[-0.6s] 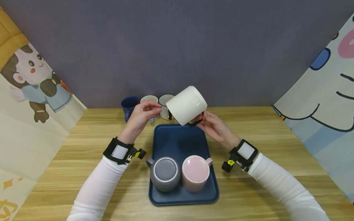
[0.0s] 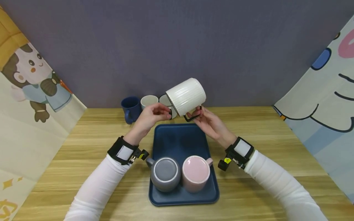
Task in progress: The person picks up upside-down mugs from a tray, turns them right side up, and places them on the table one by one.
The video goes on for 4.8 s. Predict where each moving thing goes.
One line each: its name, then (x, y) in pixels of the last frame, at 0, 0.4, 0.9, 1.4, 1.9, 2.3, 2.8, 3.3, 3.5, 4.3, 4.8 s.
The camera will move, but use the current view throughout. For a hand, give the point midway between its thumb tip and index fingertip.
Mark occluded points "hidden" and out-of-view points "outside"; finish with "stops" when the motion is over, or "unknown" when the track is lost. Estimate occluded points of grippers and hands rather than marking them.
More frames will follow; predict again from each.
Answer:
white ribbed mug with black rim and handle: (186, 98) (186, 93) (187, 91) (186, 92) (190, 91) (190, 90) (189, 89) (189, 89) stops
left hand: (171, 114) (178, 113) (186, 113) (186, 110) (185, 106) (185, 106) (182, 103) stops
right hand: (200, 108) (200, 104) (201, 104) (198, 107) (197, 108) (195, 108) (190, 108) (189, 108) (189, 108) stops

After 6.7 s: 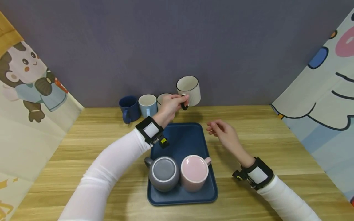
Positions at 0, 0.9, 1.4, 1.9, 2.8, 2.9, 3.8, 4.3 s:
white ribbed mug with black rim and handle: (189, 91) (187, 99) (186, 102) (187, 105) stops
left hand: (190, 96) (191, 104) (191, 106) (192, 108) (190, 111) (189, 111) stops
right hand: (211, 124) (214, 131) (214, 132) (214, 133) stops

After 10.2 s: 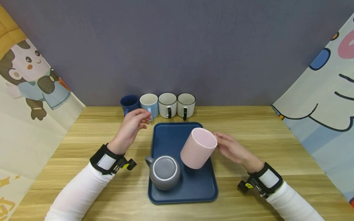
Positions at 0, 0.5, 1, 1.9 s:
pink mug: (199, 148) (202, 130) (202, 122) (204, 110)
left hand: (150, 113) (155, 106) (161, 105) (176, 108)
right hand: (215, 140) (220, 129) (219, 126) (216, 118)

